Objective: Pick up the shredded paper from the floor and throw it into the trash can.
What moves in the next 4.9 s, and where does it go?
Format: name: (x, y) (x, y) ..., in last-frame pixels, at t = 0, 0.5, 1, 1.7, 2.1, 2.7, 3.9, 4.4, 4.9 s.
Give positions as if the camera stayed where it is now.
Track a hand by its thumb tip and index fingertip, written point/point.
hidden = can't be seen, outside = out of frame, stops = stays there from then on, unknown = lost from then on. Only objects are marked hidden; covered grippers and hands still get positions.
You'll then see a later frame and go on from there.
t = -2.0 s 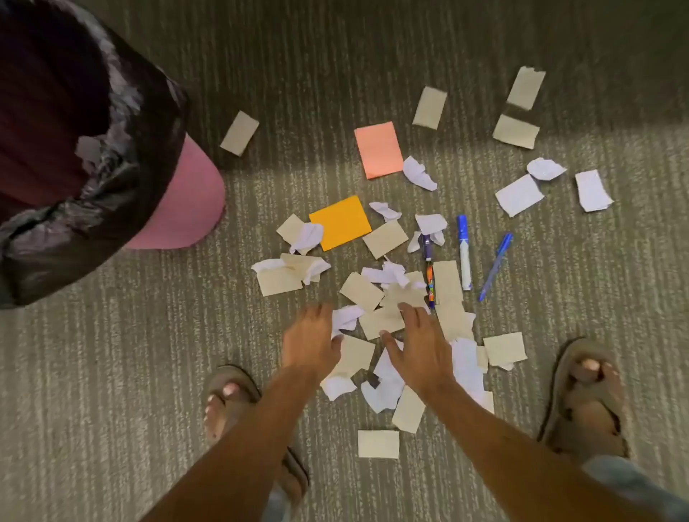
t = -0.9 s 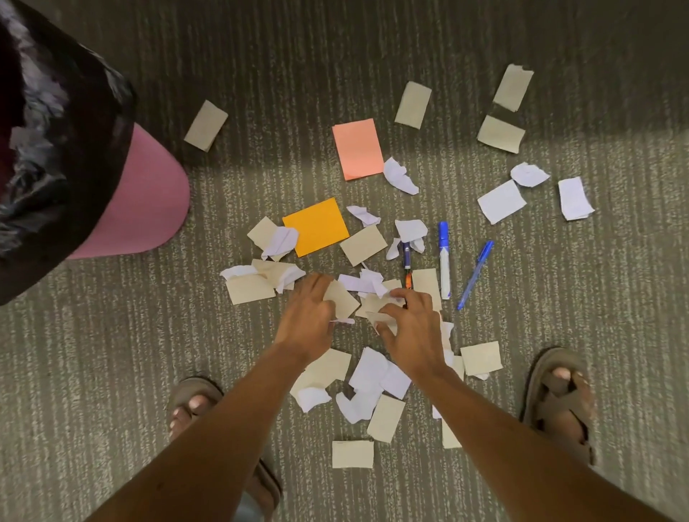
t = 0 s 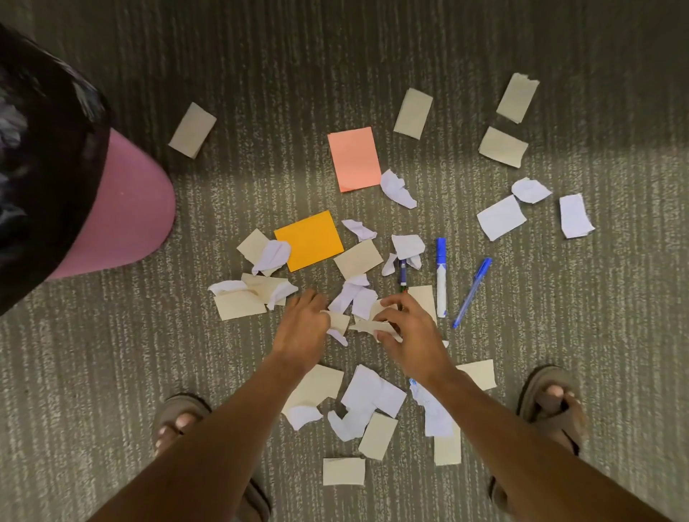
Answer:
bunch of paper scraps: (337, 325) (297, 316) (248, 322) (250, 309) (265, 301) (265, 327) (282, 375) (316, 414) (317, 392)
bunch of paper scraps: (372, 325) (370, 326) (368, 344) (338, 321) (338, 315) (355, 334) (384, 404) (362, 403) (367, 398)
left hand: (310, 338)/(316, 331) (285, 324)/(293, 307) (241, 334)/(240, 324) (236, 326)/(243, 294) (253, 315)/(257, 306) (267, 334)/(260, 316) (293, 383)/(279, 371) (308, 426)/(313, 415) (309, 403)/(305, 385)
right hand: (381, 332)/(376, 323) (385, 336)/(384, 319) (371, 353)/(369, 331) (369, 327)/(340, 288) (366, 325)/(344, 300) (378, 343)/(370, 336) (381, 421)/(387, 395) (377, 415)/(373, 396) (377, 408)/(378, 386)

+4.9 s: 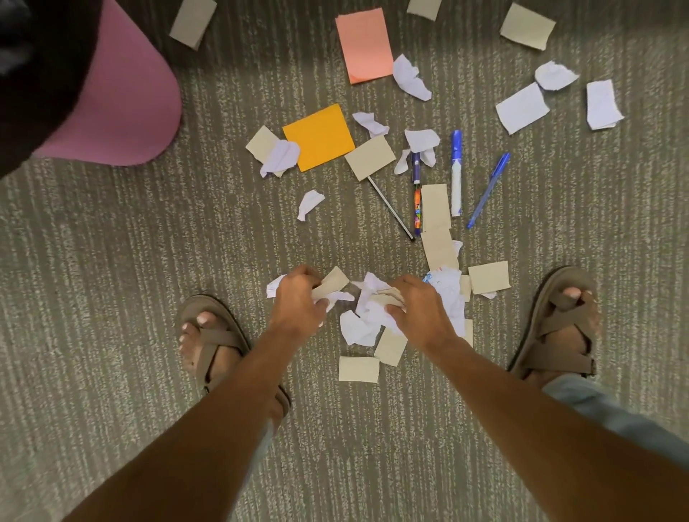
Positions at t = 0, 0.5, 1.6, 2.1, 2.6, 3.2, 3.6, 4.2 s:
bunch of paper scraps: (332, 290) (246, 231) outside hidden hidden hidden hidden hidden
bunch of paper scraps: (380, 298) (368, 243) outside hidden hidden hidden hidden hidden
bunch of mostly white paper scraps: hidden hidden (279, 286) (279, 286) (279, 286) (288, 288) (317, 305) (330, 303)
bunch of mostly beige paper scraps: (391, 346) (391, 346) (391, 346) (391, 346) (391, 346) (393, 344) (367, 349) (366, 350)
left hand: (324, 298)/(320, 283) (265, 236)/(247, 228) outside (40, 110)/(1, 120) (282, 315)/(264, 302) (289, 290)/(284, 287) (312, 310)/(303, 305) (327, 306)/(325, 289)
right hand: (391, 304)/(391, 285) (354, 250)/(366, 233) outside (360, 156)/(365, 158) (418, 349)/(427, 344) (396, 345)/(408, 335) (372, 350)/(384, 342) (368, 356)/(387, 342)

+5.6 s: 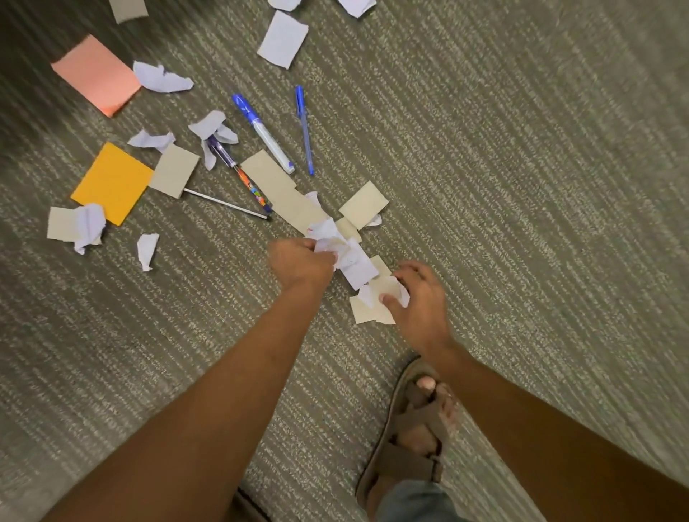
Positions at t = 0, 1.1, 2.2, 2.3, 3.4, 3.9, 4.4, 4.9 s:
bunch of mostly white paper scraps: (334, 250) (291, 237) (272, 208) (264, 222) (287, 185) (261, 179) (117, 160) hidden
bunch of mostly beige paper scraps: (381, 298) (342, 286) (349, 258) (337, 251) (365, 222) (362, 220) (285, 206) outside
left hand: (337, 254)/(326, 251) (291, 241)/(279, 229) (270, 216)/(260, 196) (262, 234)/(251, 218) (273, 183)/(262, 163) (257, 181)/(237, 162) (109, 167)/(96, 149) unknown
right hand: (385, 298)/(394, 279) (341, 283)/(352, 263) (346, 269)/(354, 248) (341, 259)/(340, 238) (370, 225)/(387, 191) (364, 225)/(373, 206) (277, 215)/(298, 186) outside

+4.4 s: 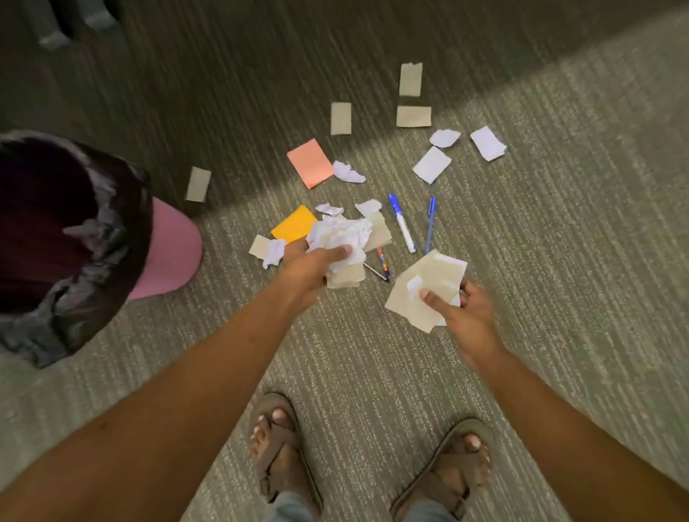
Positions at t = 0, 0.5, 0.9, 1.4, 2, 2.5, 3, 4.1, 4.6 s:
bunch of mostly white paper scraps: (347, 243) (0, 236) outside (9, 241) hidden hidden hidden hidden hidden
bunch of mostly beige paper scraps: (426, 291) (145, 244) (20, 233) (1, 219) hidden hidden hidden hidden hidden
stack of white and beige scraps: (303, 275) (303, 275) (303, 275) (303, 275) (303, 275) (303, 275) (303, 275) (333, 228) (333, 233)
left hand: (350, 251)/(339, 235) (3, 237)/(19, 229) outside outside/(6, 274) (167, 133)/(178, 155) (219, 172)/(212, 184) (248, 240)/(240, 240) (269, 255)/(264, 253) (267, 257)/(269, 255)
right hand: (422, 296)/(436, 280) (135, 253)/(171, 226) outside/(51, 211) (14, 216)/(65, 214) (308, 105)/(308, 120) (310, 142)/(311, 142) (296, 237)/(291, 235) (334, 229)/(340, 228) (341, 229)/(342, 229)

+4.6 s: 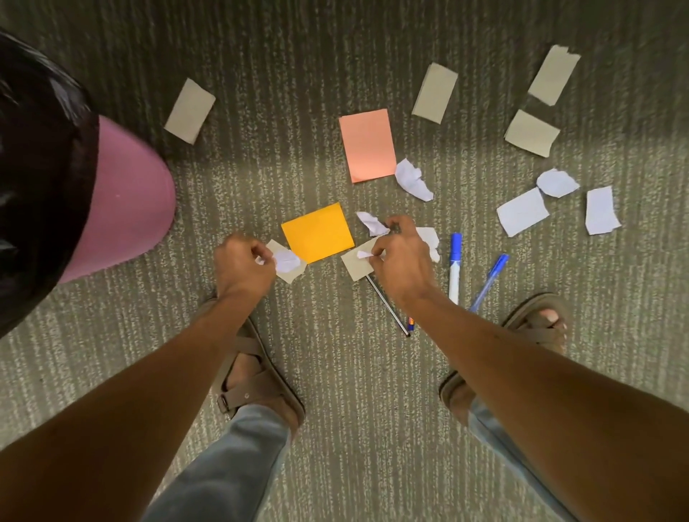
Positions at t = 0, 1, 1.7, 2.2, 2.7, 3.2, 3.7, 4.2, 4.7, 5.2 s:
bunch of beige and white scraps: (284, 260) (387, 240) (392, 244) (413, 205) (428, 200) (482, 158) (527, 155) (538, 152) (557, 86) (561, 82)
stack of white and beige scraps: (364, 256) (421, 237) (481, 228) (525, 211) (523, 215) (560, 185) (599, 193) (603, 207) (640, 181) (653, 143)
left hand: (267, 259)/(270, 258) (371, 232)/(385, 220) (371, 233)/(389, 224) (400, 209)/(410, 202) (419, 193)/(432, 184) (489, 160)/(481, 141) (529, 153)/(537, 149) (540, 146)/(542, 135) (579, 88)/(552, 73) (578, 84)/(557, 60)
right hand: (377, 256)/(378, 256) (423, 241)/(427, 230) (477, 229)/(490, 215) (519, 210)/(535, 204) (524, 214)/(539, 206) (560, 187)/(589, 166) (593, 196)/(603, 187) (610, 212)/(620, 204) (632, 189)/(650, 179) (651, 147)/(653, 140)

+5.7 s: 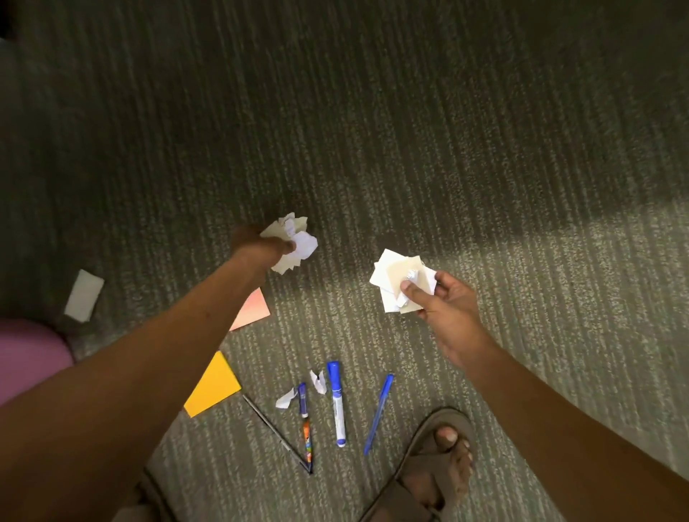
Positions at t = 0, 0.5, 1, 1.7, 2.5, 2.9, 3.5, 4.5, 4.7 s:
bunch of beige and white scraps: (291, 241) (302, 243) (182, 302) outside outside hidden hidden hidden hidden
stack of white and beige scraps: (403, 282) (376, 296) (287, 346) outside outside hidden hidden hidden hidden
small crumpled white scrap: (286, 398) (286, 398) (286, 398) (286, 398) (286, 398) (286, 398) (286, 398) (251, 383) (231, 379)
small crumpled white scrap: (319, 381) (319, 381) (319, 381) (319, 381) (319, 381) (319, 381) (319, 381) (261, 384) (235, 375)
left hand: (299, 244)/(278, 238) (305, 255)/(292, 246) (182, 308)/(152, 298) outside outside outside (241, 430)/(234, 422) (247, 402)/(236, 375) (226, 396)/(221, 366)
right hand: (403, 284)/(410, 271) (377, 298)/(385, 286) (289, 351)/(296, 333) outside outside outside (307, 433)/(311, 427) (248, 389)/(258, 380) (223, 377)/(232, 371)

